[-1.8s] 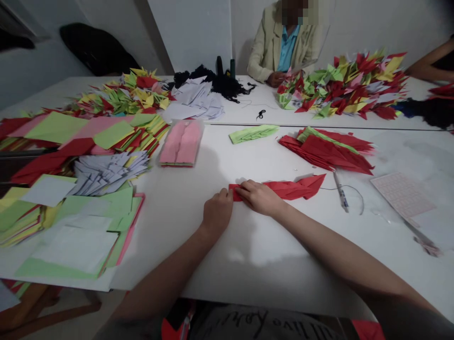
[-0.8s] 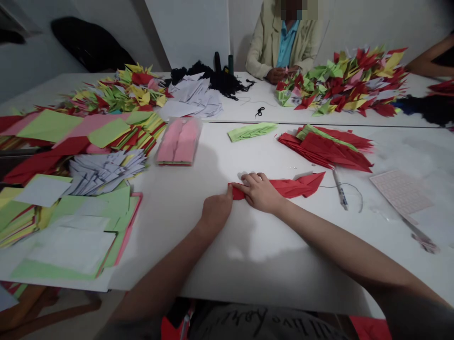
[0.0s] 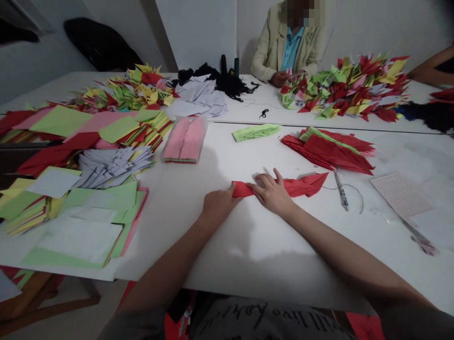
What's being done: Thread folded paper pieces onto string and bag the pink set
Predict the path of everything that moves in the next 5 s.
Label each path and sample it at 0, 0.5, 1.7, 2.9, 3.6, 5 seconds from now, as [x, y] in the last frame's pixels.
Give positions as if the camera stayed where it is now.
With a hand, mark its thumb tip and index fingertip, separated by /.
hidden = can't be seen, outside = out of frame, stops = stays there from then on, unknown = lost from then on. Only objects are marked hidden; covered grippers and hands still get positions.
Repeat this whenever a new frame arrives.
small red folded paper piece: [243, 190] [242, 190] [257, 187] [257, 187] [247, 183] [255, 196]
left hand: [244, 196]/[233, 184] [236, 200]/[241, 180] [237, 188]/[246, 167] [225, 172]/[262, 175] [239, 190]/[245, 178] [247, 197]/[252, 197]
right hand: [255, 191]/[248, 184] [250, 200]/[247, 188] [253, 209]/[244, 190] [258, 200]/[254, 175] [260, 188]/[253, 179] [263, 192]/[259, 193]

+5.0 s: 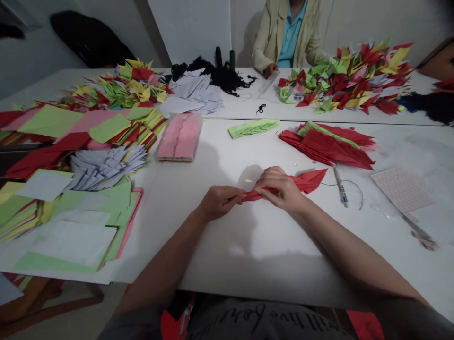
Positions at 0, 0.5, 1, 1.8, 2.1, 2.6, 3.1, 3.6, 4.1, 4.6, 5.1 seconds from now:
small red folded paper piece: [251, 195] [251, 197] [233, 181] [233, 183] [234, 182] [242, 185] [238, 185] [235, 182] [232, 184] [228, 179] [229, 179]
red folded papers threaded on string: [302, 182] [302, 182] [302, 182] [282, 180] [283, 178] [285, 184] [300, 187] [302, 188] [302, 187] [302, 187] [288, 193]
left hand: [243, 197]/[248, 196] [246, 201]/[250, 202] [220, 176]/[218, 171] [231, 192]/[232, 167] [227, 187]/[232, 168] [238, 197]/[242, 179] [235, 193]/[239, 171] [229, 189]/[238, 172] [233, 191]/[235, 171] [229, 186]/[226, 165] [222, 175]/[221, 165]
right hand: [259, 191]/[255, 193] [257, 197]/[251, 198] [275, 173]/[270, 170] [273, 188]/[268, 167] [276, 187]/[272, 165] [272, 191]/[267, 172] [258, 188]/[246, 177] [257, 193]/[256, 195] [260, 189]/[261, 194] [262, 188]/[261, 193] [273, 180]/[273, 178]

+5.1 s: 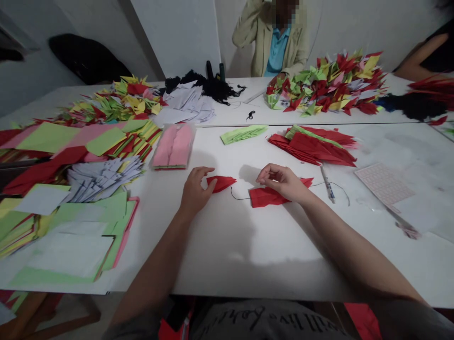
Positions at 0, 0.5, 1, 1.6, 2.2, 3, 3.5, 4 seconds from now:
small red folded paper piece: [221, 183] [222, 185] [230, 171] [252, 164] [250, 166] [255, 170] [256, 170] [249, 170]
left hand: [214, 181]/[213, 170] [214, 188]/[212, 184] [226, 171]/[226, 176] [244, 164]/[244, 163] [253, 172]/[239, 167] [254, 182]/[257, 158] [258, 183]/[265, 158] [251, 185]/[259, 167]
right hand: [260, 181]/[261, 180] [271, 186]/[270, 186] [260, 183]/[257, 181] [266, 147]/[261, 151] [262, 160]/[259, 168] [268, 146]/[271, 156] [269, 147]/[272, 156] [274, 149]/[272, 155]

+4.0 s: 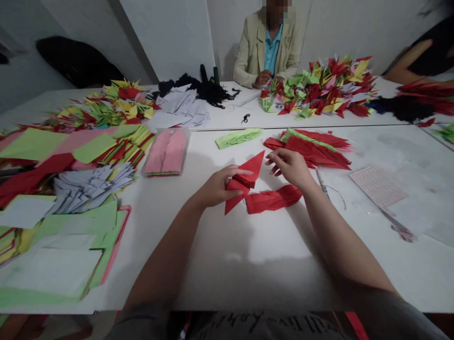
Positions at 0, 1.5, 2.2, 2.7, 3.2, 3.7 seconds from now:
small red folded paper piece: [244, 178] [241, 179] [239, 182] [239, 182] [241, 189] [241, 188]
left hand: [247, 194]/[254, 175] [245, 195]/[252, 171] [244, 197]/[250, 181] [242, 196]/[248, 182] [246, 190]/[247, 188] [244, 184]/[236, 195]
right hand: [269, 155]/[268, 161] [273, 164]/[262, 165] [252, 167]/[244, 166] [251, 168]/[241, 165] [249, 173]/[247, 176] [252, 167]/[252, 171]

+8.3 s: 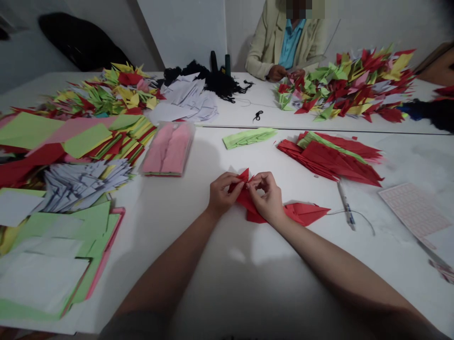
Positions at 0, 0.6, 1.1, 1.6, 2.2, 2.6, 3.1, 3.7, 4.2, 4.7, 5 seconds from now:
small red folded paper piece: [243, 187] [242, 187] [242, 185] [249, 193] [252, 201] [253, 206] [253, 195] [252, 194] [250, 208] stops
left hand: [243, 184]/[244, 185] [244, 186]/[246, 184] [250, 189]/[248, 185] [258, 188]/[254, 190] [260, 197]/[256, 196] [263, 201]/[258, 201] [257, 188]/[255, 191] [258, 189]/[256, 188] [259, 198]/[258, 199] stops
right hand: [249, 185]/[254, 182] [247, 185]/[255, 181] [249, 183]/[249, 180] [253, 182]/[255, 183] [261, 188]/[256, 190] [264, 195]/[257, 194] [262, 188]/[258, 187] [259, 183]/[257, 184] [264, 189]/[258, 191] [260, 197]/[260, 196] [262, 195]/[262, 195]

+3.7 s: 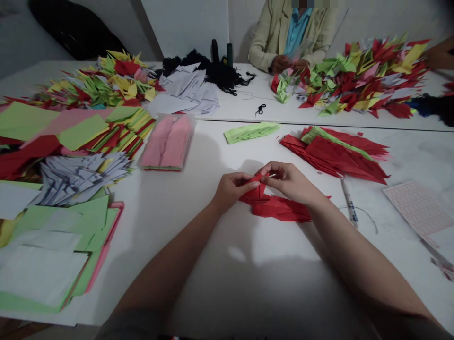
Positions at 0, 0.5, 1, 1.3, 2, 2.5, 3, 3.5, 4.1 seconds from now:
small red folded paper piece: [253, 190] [252, 204] [253, 203] [254, 203] [251, 199] [248, 182] [250, 184] [252, 181] [253, 182]
left hand: [260, 185]/[258, 183] [261, 194]/[260, 195] [261, 193]/[257, 195] [261, 192]/[258, 194] [259, 189]/[256, 193] [251, 175]/[247, 178] [251, 175]/[252, 177] [255, 181]/[252, 178] [254, 181]/[249, 177]
right hand: [261, 178]/[259, 179] [266, 185]/[261, 187] [263, 192]/[262, 192] [264, 191]/[264, 191] [267, 184]/[268, 185] [262, 177]/[263, 178] [259, 176]/[256, 177] stops

